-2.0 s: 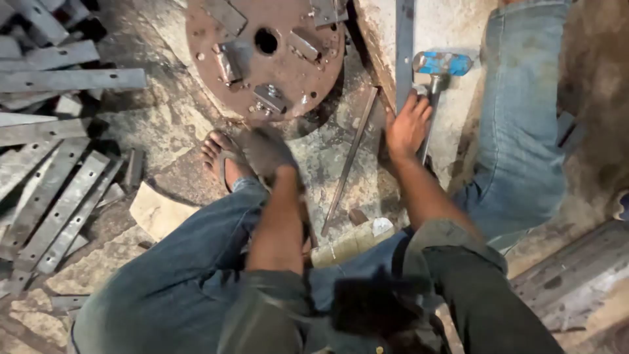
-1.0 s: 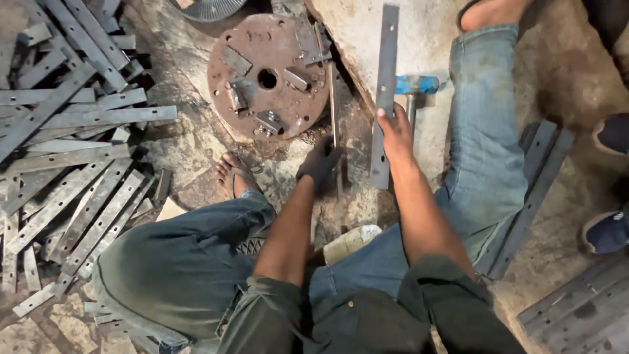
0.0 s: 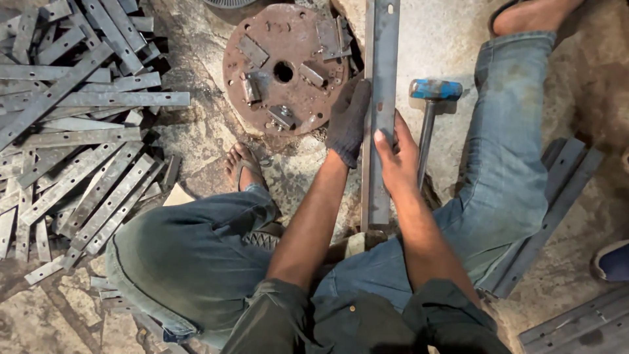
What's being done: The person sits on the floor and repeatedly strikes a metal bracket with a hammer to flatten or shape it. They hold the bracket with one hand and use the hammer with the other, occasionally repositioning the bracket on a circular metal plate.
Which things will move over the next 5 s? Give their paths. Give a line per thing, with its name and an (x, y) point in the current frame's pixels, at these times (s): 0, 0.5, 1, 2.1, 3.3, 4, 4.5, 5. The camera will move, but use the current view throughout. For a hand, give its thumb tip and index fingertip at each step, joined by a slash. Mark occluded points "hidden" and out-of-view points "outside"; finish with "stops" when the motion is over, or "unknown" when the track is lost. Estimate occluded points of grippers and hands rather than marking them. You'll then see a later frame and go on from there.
flat gray metal bracket with holes: (383, 106) (385, 116) (383, 107) (397, 113) (387, 108) (393, 106) (387, 113) (382, 118)
thin straight metal rod: (368, 113) (368, 127) (367, 115) (359, 115) (364, 105) (369, 97) (364, 110) (333, 149)
left hand: (364, 84)/(367, 73) (368, 88)/(373, 79) (365, 83)/(366, 73) (360, 73)/(373, 59) (368, 82)/(373, 72) (375, 89)/(379, 78) (372, 90)/(376, 82) (356, 161)/(349, 164)
right hand: (377, 134)/(388, 107) (378, 132)/(392, 107) (377, 131)/(389, 104) (391, 140)/(401, 106) (385, 120)/(398, 97) (390, 118)/(404, 95) (385, 118)/(397, 97) (380, 124)/(391, 105)

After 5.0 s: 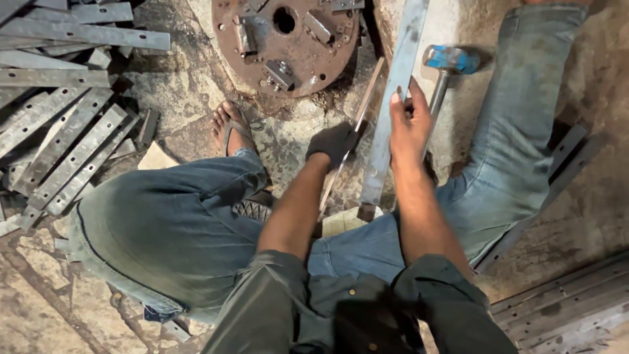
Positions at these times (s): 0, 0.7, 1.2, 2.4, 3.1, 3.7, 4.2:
flat gray metal bracket with holes: (395, 90) (327, 64) (312, 33) (300, 34) (305, 36) (306, 46) (305, 36)
thin straight metal rod: (353, 136) (255, 115) stops
blue-headed hammer: (439, 93) (439, 93) (439, 93) (340, 62) (329, 66) (334, 60) (342, 60)
left hand: (358, 135)/(348, 137) (304, 77)/(314, 93) (292, 101)/(289, 106) (288, 68)/(279, 78) (280, 87)/(272, 93) (277, 98)/(270, 105) (281, 79)/(276, 83)
right hand: (392, 98)/(406, 76) (326, 72)/(335, 60) (379, 81)/(401, 59) (329, 91)/(335, 91) (326, 91)/(343, 94) (332, 83)/(347, 88) (331, 89)/(336, 94)

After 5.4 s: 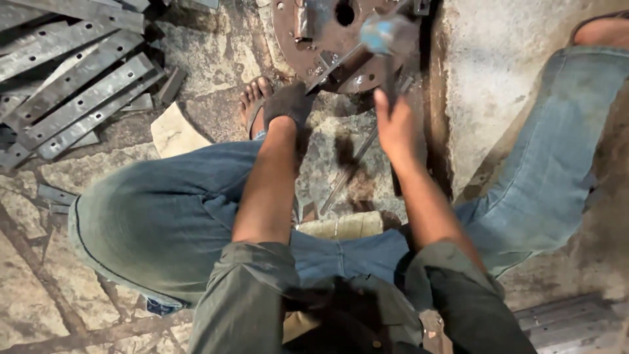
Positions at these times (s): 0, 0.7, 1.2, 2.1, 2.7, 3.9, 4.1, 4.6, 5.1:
flat gray metal bracket with holes: (354, 49) (349, 52) (349, 51) (381, 41) (453, 111) (467, 132) stops
thin straight metal rod: (362, 150) (362, 150) (362, 150) (362, 150) (381, 156) (427, 137) (427, 135) (433, 136) (435, 134)
blue-headed hammer: (387, 71) (382, 80) (384, 77) (492, 112) (504, 123) stops
left hand: (315, 92)/(302, 92) (314, 91)/(299, 95) (313, 90)/(299, 93) (358, 90)/(348, 99) (406, 159)/(400, 145) (454, 100)/(451, 86) (451, 105)/(448, 96) (454, 113)/(454, 104) (459, 112)/(458, 101)
right hand: (378, 95)/(386, 101) (376, 105)/(373, 121) (379, 106)/(384, 109) (474, 124)/(486, 131) (453, 109)/(450, 110) (466, 135)/(464, 130) (464, 133)/(461, 128) (469, 132)/(466, 125) (470, 129)/(467, 122)

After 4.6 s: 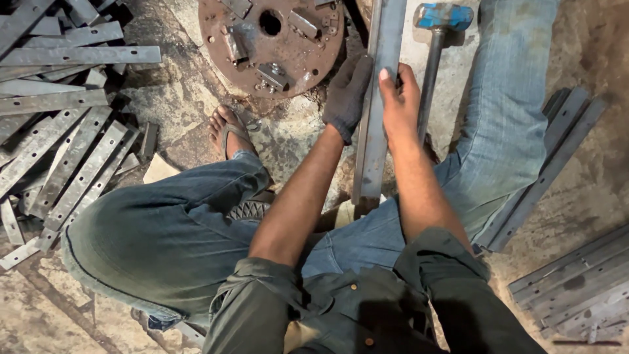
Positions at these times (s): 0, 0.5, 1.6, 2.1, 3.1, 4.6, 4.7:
thin straight metal rod: (367, 93) (367, 91) (366, 87) (370, 90) (371, 90) (333, 116) (331, 108)
left hand: (367, 64)/(369, 57) (368, 61)/(370, 53) (368, 58)/(370, 49) (371, 54)/(372, 45) (382, 64)/(380, 48) (338, 128)/(328, 132) (336, 125)/(328, 133)
right hand: (383, 74)/(382, 70) (382, 71)/(383, 67) (384, 74)/(383, 66) (377, 75)/(376, 67) (397, 70)/(388, 80) (373, 82)/(382, 81) (376, 80)/(385, 77)

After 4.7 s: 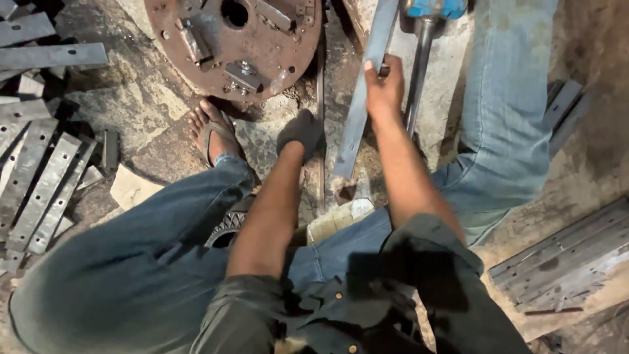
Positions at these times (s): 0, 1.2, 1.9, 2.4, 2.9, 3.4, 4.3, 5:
flat gray metal bracket with holes: (371, 65) (387, 25) (375, 33) (382, 36) (384, 35) (384, 30) (377, 34) (386, 8)
thin straight metal rod: (320, 116) (338, 137) stops
blue-headed hammer: (423, 51) (483, 32) (411, 35) (458, 41) (479, 19) (482, 46) (427, 37) (433, 37)
left hand: (325, 116)/(317, 123) (377, 52)/(368, 67) (357, 94)/(350, 113) (358, 104)/(345, 126) (357, 109)/(343, 132) (367, 88)/(356, 108) (361, 109)/(348, 134) (361, 72)/(351, 92)
right hand: (367, 64)/(377, 59) (445, 70)/(442, 69) (408, 66)/(404, 77) (434, 65)/(422, 72) (456, 52)/(436, 65) (461, 76)/(436, 86) (417, 65)/(420, 83) (419, 61)/(416, 80)

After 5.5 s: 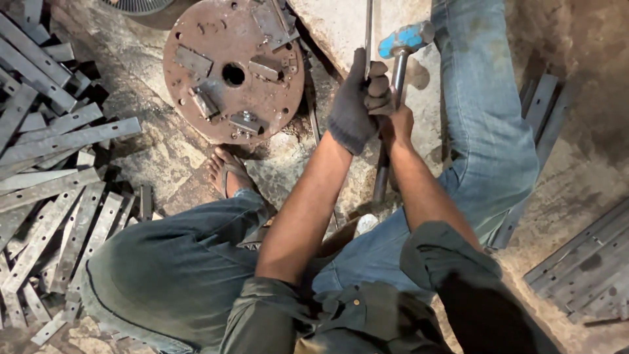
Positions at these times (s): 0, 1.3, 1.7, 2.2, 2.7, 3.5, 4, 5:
flat gray metal bracket with holes: (369, 34) (367, 82) (364, 98) (364, 84) (367, 36) (430, 94) (374, 65) (359, 55)
blue-headed hammer: (399, 75) (390, 69) (399, 60) (397, 71) (394, 71) (391, 74) (391, 74) (388, 80)
left hand: (357, 51)/(373, 74) (356, 158)/(352, 173) (348, 190)/(346, 200) (347, 188)/(344, 193) (354, 79)/(364, 93) (362, 108)/(330, 69) (351, 113)/(361, 136) (357, 91)/(356, 70)
right hand: (385, 91)/(378, 105) (385, 88)/(393, 99) (388, 77)/(393, 85) (391, 93)/(395, 108) (390, 101)/(411, 100) (414, 92)/(421, 85) (396, 76)/(393, 56) (385, 103)/(399, 103)

